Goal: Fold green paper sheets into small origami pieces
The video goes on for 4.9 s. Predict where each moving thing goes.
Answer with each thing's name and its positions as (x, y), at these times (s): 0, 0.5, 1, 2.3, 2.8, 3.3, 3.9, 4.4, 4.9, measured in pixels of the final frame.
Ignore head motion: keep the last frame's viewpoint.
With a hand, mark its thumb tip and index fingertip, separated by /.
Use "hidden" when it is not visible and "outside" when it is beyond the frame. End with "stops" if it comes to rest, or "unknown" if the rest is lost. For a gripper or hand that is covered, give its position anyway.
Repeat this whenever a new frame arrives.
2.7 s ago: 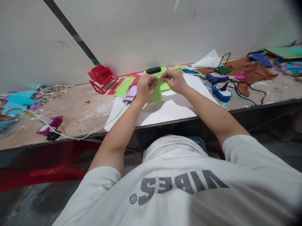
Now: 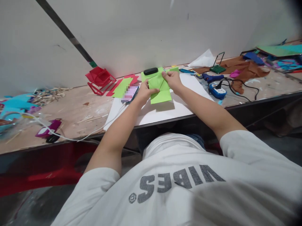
folded green origami paper: (160, 90) (159, 91) (160, 100) (160, 97) (157, 93) (155, 93) (160, 110) (160, 116) (157, 109)
left hand: (160, 91)/(156, 82) (159, 91)/(156, 84) (156, 84)/(152, 86) (157, 80)/(150, 86) (153, 76)/(147, 83) (145, 96)/(135, 71) (149, 116)/(143, 109) (153, 120)/(158, 119) (148, 115)/(143, 113)

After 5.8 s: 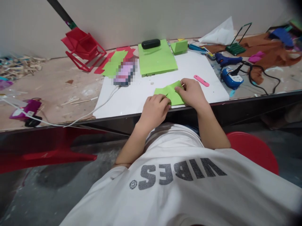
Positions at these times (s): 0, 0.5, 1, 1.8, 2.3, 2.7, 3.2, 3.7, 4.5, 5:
left hand: (165, 104)/(169, 104) (168, 111)/(170, 105) (169, 115)/(171, 105) (168, 117)/(173, 105) (168, 118)/(173, 106) (168, 112)/(170, 103) (164, 104)/(162, 96) (162, 100)/(162, 99) (164, 97)/(162, 98) (161, 100)/(167, 95)
right hand: (175, 88)/(178, 89) (177, 100)/(175, 78) (176, 103)/(172, 84) (177, 101)/(171, 84) (175, 99)/(167, 86) (171, 97)/(164, 97) (171, 97)/(170, 97) (171, 97)/(168, 97) (171, 100)/(175, 99) (171, 101)/(172, 99)

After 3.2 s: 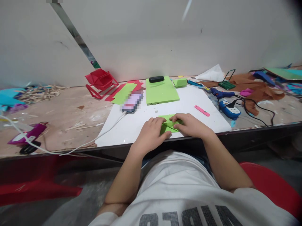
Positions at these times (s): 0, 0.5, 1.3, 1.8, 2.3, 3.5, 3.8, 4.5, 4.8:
left hand: (167, 132)/(166, 124) (165, 127)/(165, 125) (167, 124)/(165, 125) (165, 127)/(170, 122) (174, 145)/(176, 127) (176, 150)/(179, 131) (175, 144)/(176, 129) (172, 132)/(170, 123) (169, 131)/(168, 119)
right hand: (174, 125)/(173, 125) (174, 125)/(171, 124) (174, 127)/(178, 127) (174, 128)/(175, 126) (177, 126)/(177, 121) (172, 122)/(169, 116) (174, 121)/(170, 116) (180, 116)/(179, 118) (182, 118)/(187, 111)

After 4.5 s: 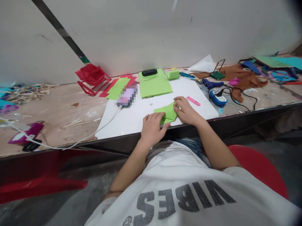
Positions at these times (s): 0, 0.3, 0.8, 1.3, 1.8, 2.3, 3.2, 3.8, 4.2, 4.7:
folded green origami paper: (167, 113) (169, 113) (163, 108) (165, 119) (165, 115) (162, 113) stops
left hand: (167, 122)/(165, 114) (163, 121)/(162, 110) (160, 117)/(150, 104) (157, 123)/(161, 109) (159, 123)/(164, 118) (162, 120)/(165, 119) (159, 119)/(161, 115) (156, 119)/(160, 109) (157, 119)/(159, 108) (159, 118)/(157, 109)
right hand: (174, 107)/(173, 108) (175, 108)/(180, 101) (169, 112)/(178, 89) (175, 116)/(169, 118) (175, 119)/(169, 117) (171, 115)/(167, 117) (168, 116)/(169, 120) (170, 117)/(171, 120) (171, 116)/(171, 118) (172, 116)/(173, 117)

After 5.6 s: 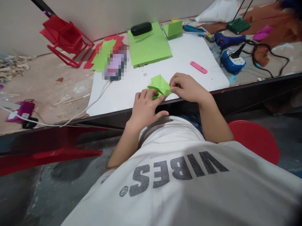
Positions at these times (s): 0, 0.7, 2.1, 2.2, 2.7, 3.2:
folded green origami paper: (160, 87) (158, 87) (149, 49) (150, 52) (150, 55) (152, 56)
left hand: (170, 111)/(164, 98) (156, 108)/(156, 101) (149, 39)/(142, 42) (148, 38)/(143, 45) (151, 42)/(143, 49) (157, 55)/(145, 44)
right hand: (171, 89)/(171, 92) (170, 90)/(171, 92) (148, 38)/(146, 45) (149, 40)/(147, 46) (152, 43)/(154, 50) (148, 39)/(158, 48)

